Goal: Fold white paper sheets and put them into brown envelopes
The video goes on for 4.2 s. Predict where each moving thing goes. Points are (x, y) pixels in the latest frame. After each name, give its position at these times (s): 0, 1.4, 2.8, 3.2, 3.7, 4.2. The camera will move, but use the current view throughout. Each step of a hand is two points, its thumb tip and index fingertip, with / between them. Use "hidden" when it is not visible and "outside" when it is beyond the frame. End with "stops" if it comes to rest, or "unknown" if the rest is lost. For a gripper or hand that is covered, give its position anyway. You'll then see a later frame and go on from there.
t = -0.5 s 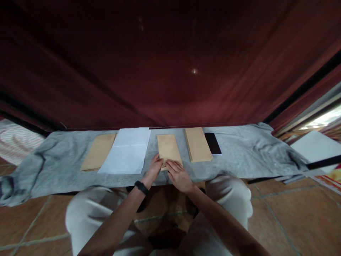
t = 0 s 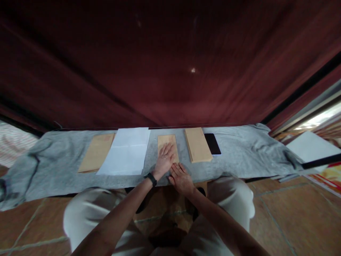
left hand: (174, 155)/(174, 147) (167, 178)/(169, 167) (162, 174)/(163, 162) (176, 151)/(176, 144) (161, 159)/(160, 151) (163, 165)/(159, 155)

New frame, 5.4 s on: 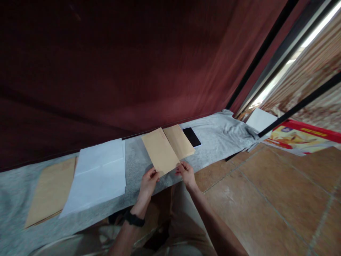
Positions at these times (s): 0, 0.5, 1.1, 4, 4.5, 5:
brown envelope: (160, 151) (179, 139) (178, 141) stops
left hand: (162, 173)/(161, 169) (181, 154)/(177, 148) (178, 157)/(173, 149) unknown
right hand: (177, 163)/(177, 166) (194, 147)/(194, 149) (192, 151)/(192, 150) (186, 140)/(186, 138) (167, 174)/(163, 169) (160, 178)/(156, 170)

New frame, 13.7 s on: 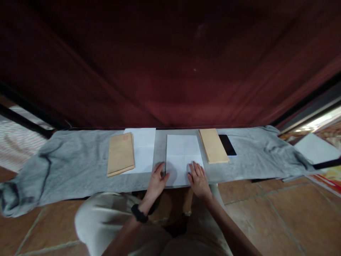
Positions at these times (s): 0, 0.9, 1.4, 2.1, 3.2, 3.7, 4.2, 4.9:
white paper sheet: (184, 158) (179, 155) (180, 155) (180, 152) (178, 148) stops
left hand: (167, 173)/(165, 163) (175, 184)/(175, 171) (166, 176)/(169, 175) (164, 160)/(163, 164) (164, 150)/(163, 156) (164, 147)/(163, 151) (165, 146)/(163, 149) (165, 144)/(162, 147)
right hand: (189, 175)/(188, 165) (196, 176)/(190, 174) (196, 173)/(193, 172) (196, 158)/(196, 162) (193, 150)/(194, 152) (192, 146)/(195, 148) (192, 144)/(195, 145) (192, 142)/(195, 143)

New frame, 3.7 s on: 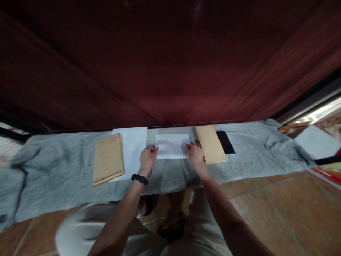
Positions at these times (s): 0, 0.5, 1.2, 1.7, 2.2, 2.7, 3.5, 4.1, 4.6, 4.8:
left hand: (157, 149)/(156, 153) (158, 147)/(156, 150) (158, 145)/(156, 148) (158, 144)/(155, 147) (158, 144)/(155, 146) (158, 144)/(154, 145) (170, 149)/(170, 140) (166, 148)/(159, 140) (160, 169)/(159, 168) (151, 168)/(154, 169)
right hand: (188, 146)/(191, 147) (188, 143)/(191, 144) (188, 141)/(191, 142) (188, 142)/(192, 138) (175, 150)/(177, 142) (175, 151)/(177, 142) (172, 144)/(172, 138) (181, 144)/(183, 137) stops

